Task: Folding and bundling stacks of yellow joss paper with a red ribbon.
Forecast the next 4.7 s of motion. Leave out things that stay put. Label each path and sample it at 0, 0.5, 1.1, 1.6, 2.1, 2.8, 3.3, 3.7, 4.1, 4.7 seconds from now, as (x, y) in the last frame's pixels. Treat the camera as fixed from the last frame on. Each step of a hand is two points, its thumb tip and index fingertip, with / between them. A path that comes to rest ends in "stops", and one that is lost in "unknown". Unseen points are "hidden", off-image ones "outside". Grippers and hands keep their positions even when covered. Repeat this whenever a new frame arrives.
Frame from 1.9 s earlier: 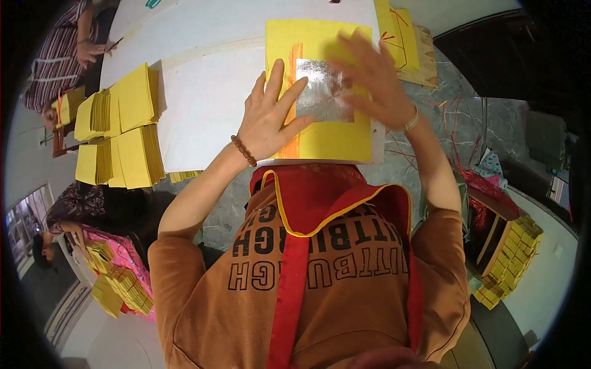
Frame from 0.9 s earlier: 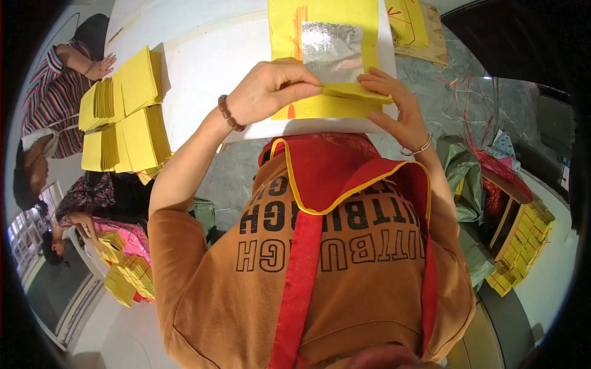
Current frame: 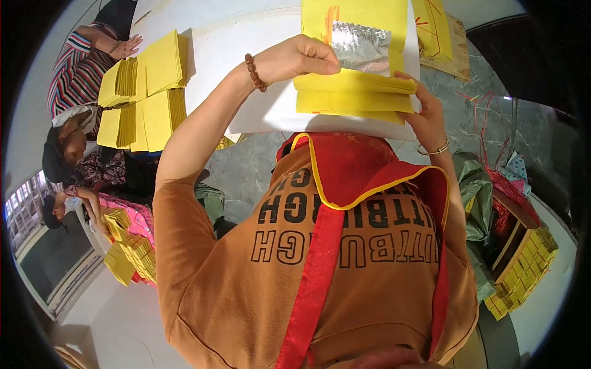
sheaf of yellow joss paper: (356, 57) (354, 58) (354, 58) (355, 55) (357, 50) (350, 71) (346, 49) (348, 51) (347, 46) (348, 54)
left hand: (338, 70)/(337, 76) (337, 80)/(352, 79) (320, 118)/(345, 88) (321, 85)/(349, 52) (299, 69)/(325, 63) (313, 101)/(321, 90) (314, 64)/(297, 35) (314, 64)/(288, 25) (305, 50)/(285, 12) (355, 78)/(362, 45)
right hand: (398, 107)/(395, 79) (399, 108)/(394, 79) (396, 108)/(392, 80) (394, 109)/(394, 75) (393, 90)/(382, 69) (387, 110)/(383, 96) (385, 72)/(391, 53) (386, 75)/(393, 59) (386, 74)/(392, 63) (380, 88)/(387, 61)

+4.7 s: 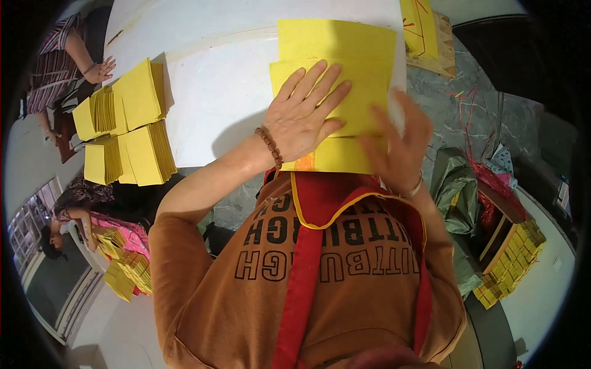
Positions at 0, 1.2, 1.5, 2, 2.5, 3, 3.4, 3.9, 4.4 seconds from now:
sheaf of yellow joss paper: (332, 99) (336, 87) outside (263, 19) (261, 19) (254, 22) stops
left hand: (339, 122)/(348, 84) (324, 120)/(342, 92) (229, 20)/outside (257, 36)/(271, 20) (272, 37)/(272, 18) (311, 154)/(322, 129) (309, 143)/(305, 137) (303, 126)/(305, 124) (300, 132)/(311, 115)
right hand: (364, 134)/(374, 105) (393, 110)/(380, 74) (376, 107)/(373, 77) (373, 118)/(369, 91) (376, 113)/(370, 87) (366, 148)/(357, 123) (385, 125)/(362, 117) (404, 112)/(364, 105) (378, 121)/(371, 102)

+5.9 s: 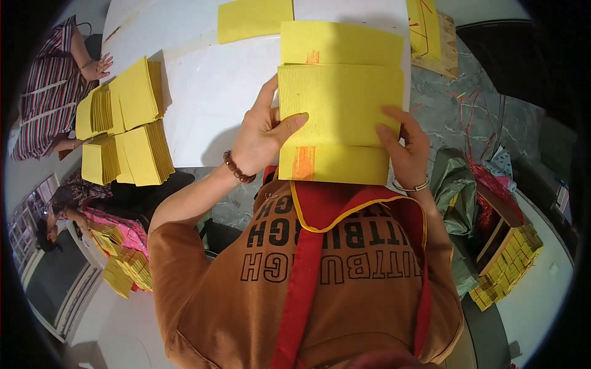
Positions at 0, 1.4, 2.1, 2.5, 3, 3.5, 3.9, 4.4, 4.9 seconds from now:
sheaf of yellow joss paper: (340, 104) (342, 102) (259, 15) (260, 16) (260, 11) (253, 14) stops
left hand: (302, 115)/(288, 75) (341, 138)/(364, 113) (260, 30)/(271, 12) (261, 36)/(270, 18) (270, 31)/(273, 14) (272, 37)/(275, 16) (317, 173)/(325, 146) (315, 137)/(316, 131) (311, 180)/(333, 152)
right hand: (382, 128)/(389, 106) (387, 161)/(380, 127) (382, 158)/(387, 125) (384, 159)/(386, 126) (385, 157)/(386, 123) (367, 141)/(360, 111) (389, 147)/(369, 123) (375, 141)/(371, 115) (376, 136)/(368, 119)

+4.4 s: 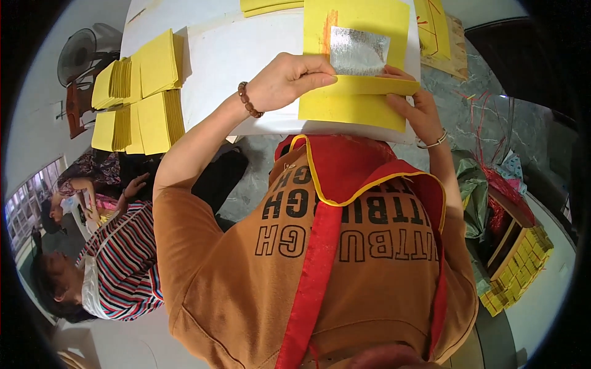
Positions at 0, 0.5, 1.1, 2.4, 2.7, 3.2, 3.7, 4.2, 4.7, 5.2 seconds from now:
sheaf of yellow joss paper: (357, 58) (354, 60) (356, 60) (359, 58) (356, 58) (356, 57) (357, 56) (360, 44) outside outside
left hand: (332, 83)/(332, 83) (328, 130)/(349, 99) (328, 108)/(341, 91) (320, 68)/(321, 59) (318, 68)/(303, 40) (366, 111)/(378, 67) (363, 99)/(373, 71) (343, 63)/(354, 39) (273, 4)/outside (280, 13)/outside
right hand: (389, 98)/(384, 76) (390, 93)/(381, 78) (401, 93)/(388, 76) (393, 79)/(393, 61) (390, 83)/(391, 61) (389, 79)/(391, 59) (388, 84)/(396, 64) (420, 82)/(410, 68) (420, 83)/(405, 74) (409, 88)/(401, 82)

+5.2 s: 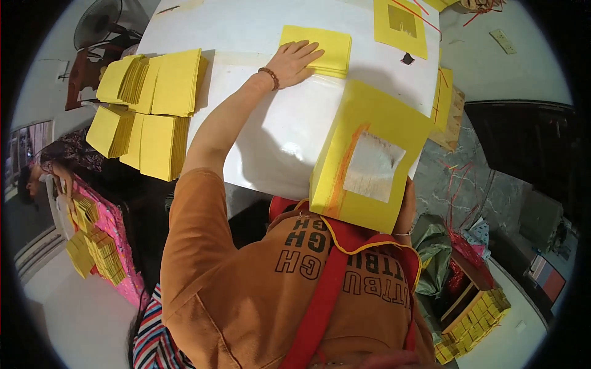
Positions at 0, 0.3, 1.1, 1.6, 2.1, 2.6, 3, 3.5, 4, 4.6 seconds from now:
sheaf of yellow joss paper: (316, 48) (317, 48) (323, 77) stops
left hand: (311, 70)/(322, 52) (316, 72)/(327, 54) (342, 110)/(352, 89) (342, 198)/(350, 187) (343, 175)/(340, 173) (340, 170)/(339, 172) (336, 174)/(336, 171) (340, 192)/(356, 185) (326, 216)/(355, 190) (335, 192)/(356, 185)
right hand: (405, 183)/(399, 172) (420, 185)/(411, 168) (383, 194)/(384, 179) (414, 183)/(390, 174) (402, 187)/(394, 164) (383, 190)/(394, 161) (383, 190)/(393, 161) (385, 190)/(392, 164) (385, 188)/(392, 164) (389, 198)/(394, 166)

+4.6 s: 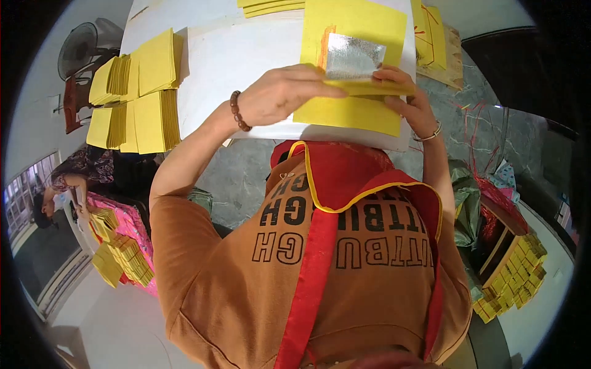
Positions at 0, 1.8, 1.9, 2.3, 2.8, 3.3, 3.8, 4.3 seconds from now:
sheaf of yellow joss paper: (354, 63) (349, 73) (349, 72) (348, 63) (350, 65) (348, 69) (350, 63) outside
left hand: (316, 100)/(337, 87) (311, 87)/(310, 85) (310, 85)/(308, 85) (313, 70)/(301, 34) (324, 70)/(330, 27) (346, 131)/(357, 86) (340, 92)/(359, 68) outside
right hand: (386, 105)/(381, 72) (383, 100)/(381, 89) (384, 96)/(381, 87) (386, 85)/(391, 61) (383, 85)/(386, 63) (380, 97)/(388, 78) (393, 100)/(388, 83) (396, 93)/(395, 71)

